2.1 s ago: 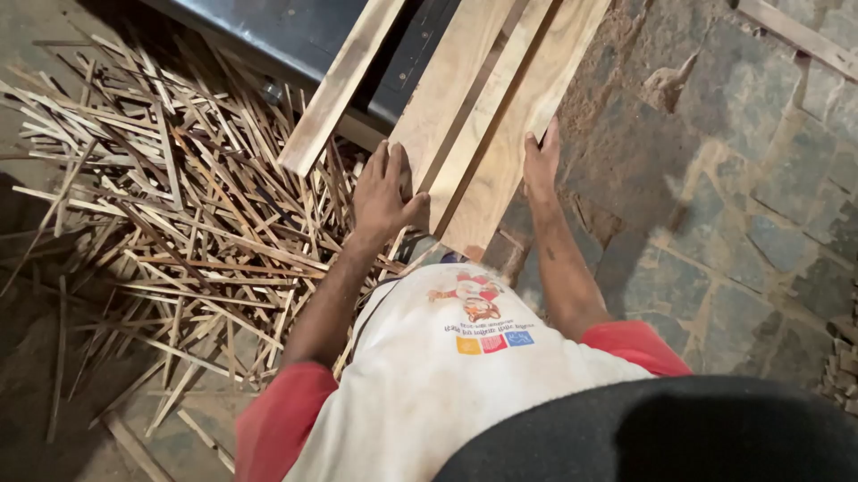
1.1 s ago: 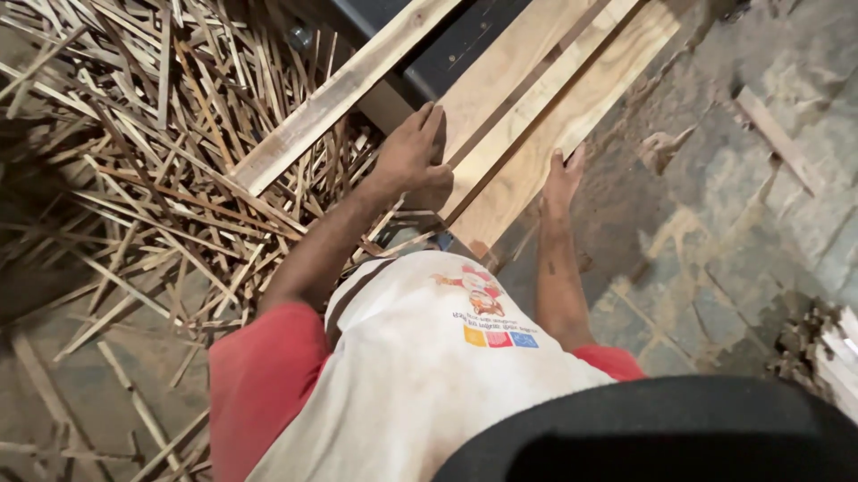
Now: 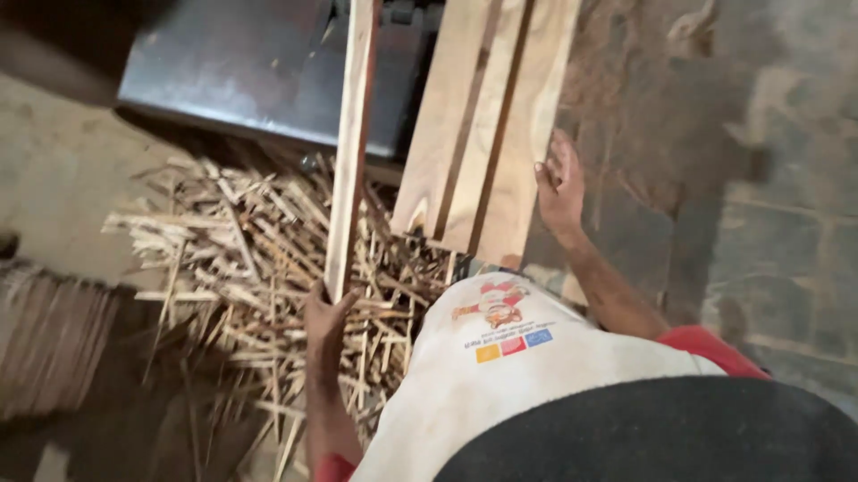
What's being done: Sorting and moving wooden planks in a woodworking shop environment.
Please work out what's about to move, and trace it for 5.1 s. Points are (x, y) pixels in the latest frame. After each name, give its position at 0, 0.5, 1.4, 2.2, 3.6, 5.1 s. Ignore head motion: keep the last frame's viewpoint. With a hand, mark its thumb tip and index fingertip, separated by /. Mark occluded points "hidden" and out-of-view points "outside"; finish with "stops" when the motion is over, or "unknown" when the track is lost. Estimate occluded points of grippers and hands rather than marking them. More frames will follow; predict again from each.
narrow pale plank with reddish edge: (353, 134) (453, 114) outside hidden hidden hidden
left hand: (358, 292)/(336, 279) (399, 272)/(384, 240) (489, 121)/(488, 109) (415, 221)/(406, 203) (433, 222)/(402, 180) (431, 226)/(409, 185)
right hand: (539, 166)/(554, 133) (414, 258)/(426, 182) (499, 169)/(524, 124) unknown

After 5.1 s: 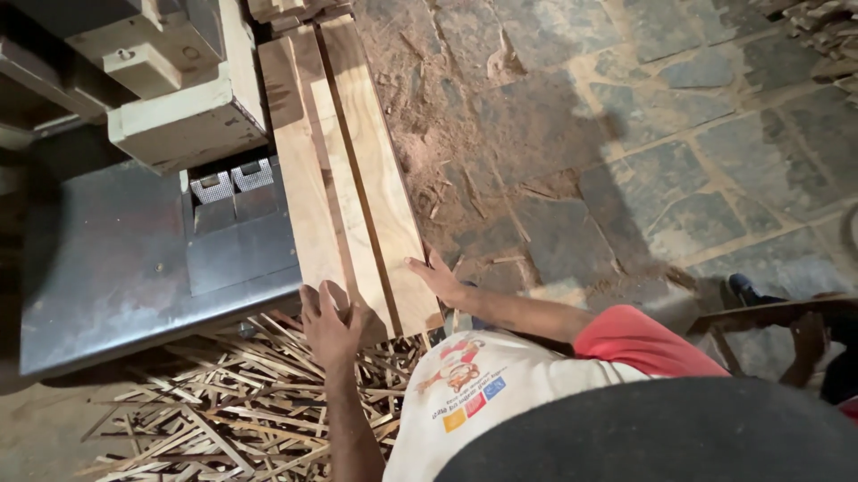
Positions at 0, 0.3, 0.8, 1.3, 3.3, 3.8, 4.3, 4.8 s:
right hand: (407, 259)/(417, 239) (409, 259)/(412, 241) (417, 253)/(423, 233) (414, 259)/(417, 239) (422, 298)/(441, 271) (421, 297)/(432, 260) (406, 309)/(414, 274) (418, 294)/(424, 265)

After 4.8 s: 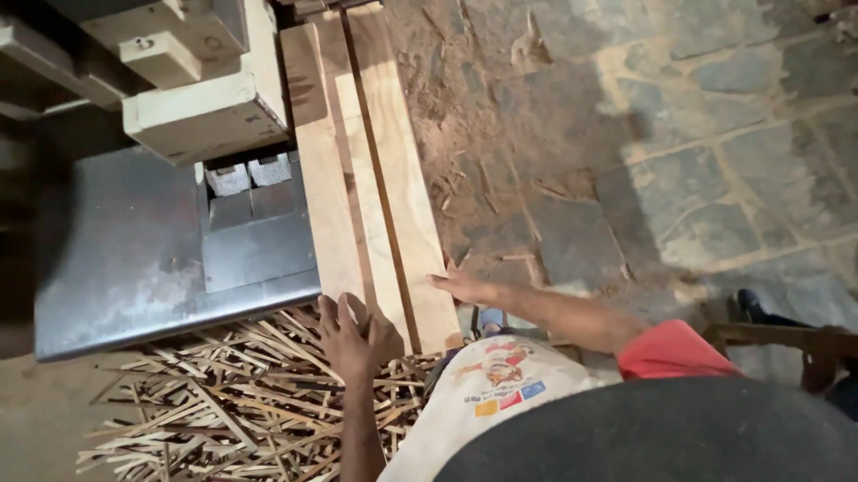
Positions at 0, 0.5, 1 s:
right hand: (427, 277)/(434, 249) (428, 275)/(433, 269) (428, 270)/(436, 247)

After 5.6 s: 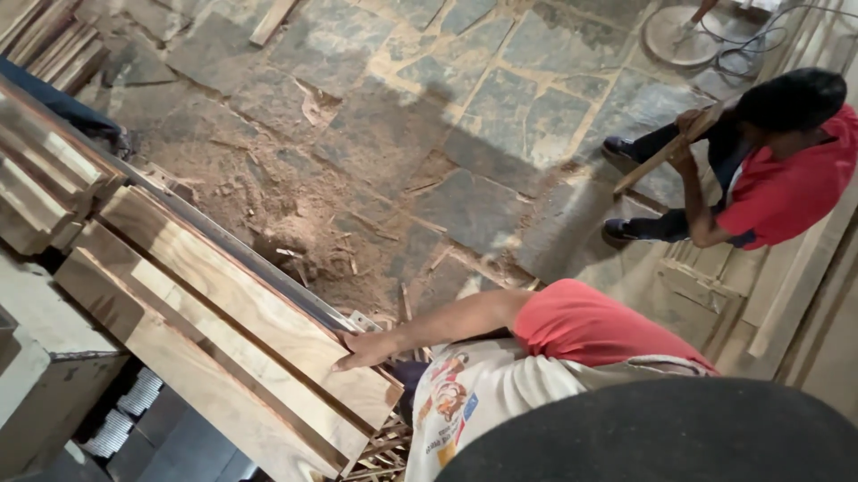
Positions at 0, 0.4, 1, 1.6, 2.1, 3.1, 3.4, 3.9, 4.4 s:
right hand: (332, 369)/(339, 325) (351, 355)/(353, 315) (359, 336)/(354, 315) (330, 360)/(319, 336) (327, 369)/(315, 350) (329, 345)/(323, 328) (329, 345)/(322, 322) (323, 349)/(314, 322) (323, 347)/(315, 322)

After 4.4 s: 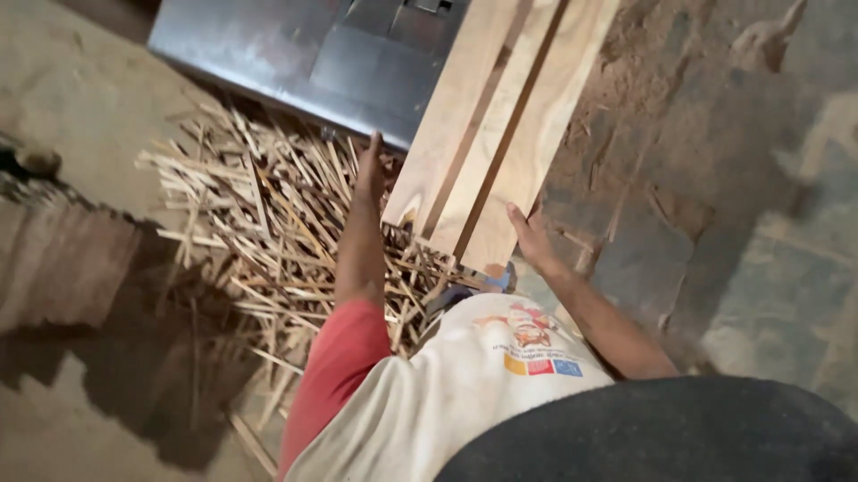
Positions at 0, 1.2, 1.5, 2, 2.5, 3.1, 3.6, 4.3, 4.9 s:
wide plank with rough brown patches: hidden (369, 50) (369, 50) (353, 88) (345, 115) (295, 237) (286, 315) (318, 212) (536, 135)
left hand: (374, 129)/(385, 139) (369, 160)/(373, 159) (359, 153)/(363, 153) (353, 147)/(313, 129) (353, 188)/(309, 146) (331, 300)/(268, 274) (326, 340)/(312, 343) (375, 366)/(337, 332) (446, 285)/(449, 270)
right hand: (509, 205)/(525, 184) (527, 188)/(534, 174) (512, 206)/(527, 189) (498, 220)/(527, 197) (531, 191)/(552, 173) (543, 179)/(585, 140) (543, 167)/(603, 131) (433, 272)/(431, 199) (550, 121)/(562, 80)

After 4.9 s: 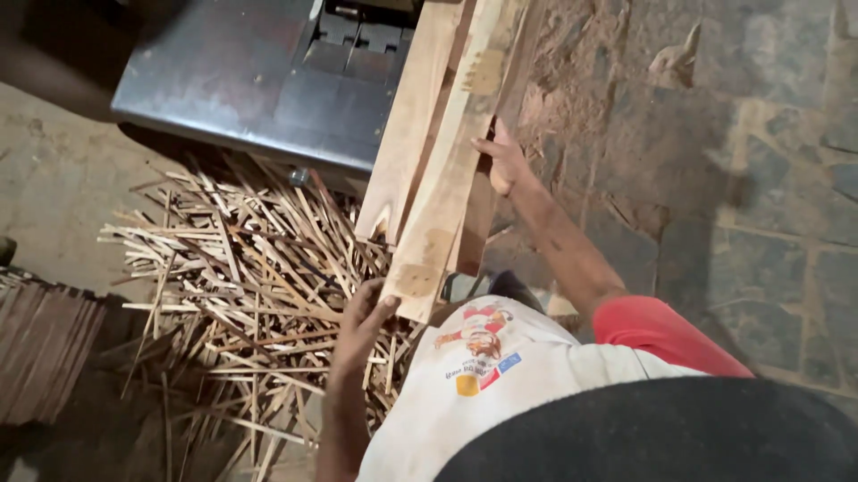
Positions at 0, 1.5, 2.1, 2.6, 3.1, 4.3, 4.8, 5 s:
wide plank with rough brown patches: (457, 147) (437, 174) (434, 172) (425, 146) (425, 146) (425, 146) (425, 146) hidden
narrow cream plank with knots: hidden (176, 239) (176, 239) (203, 256) (209, 252) (399, 198) (419, 184) (381, 163)
left hand: (394, 300)/(397, 287) (401, 287)/(407, 290) (400, 283)/(408, 286) (295, 231)/(262, 220) (288, 277)/(262, 278) (399, 324)/(383, 290) (405, 313)/(409, 285) (362, 297)/(360, 281)
right hand: (472, 139)/(478, 106) (455, 150)/(471, 109) (457, 144)/(475, 107) (469, 161)/(487, 127) (501, 173)/(516, 140) (439, 180)/(456, 136) (460, 146)/(475, 116) (424, 136)/(442, 104)

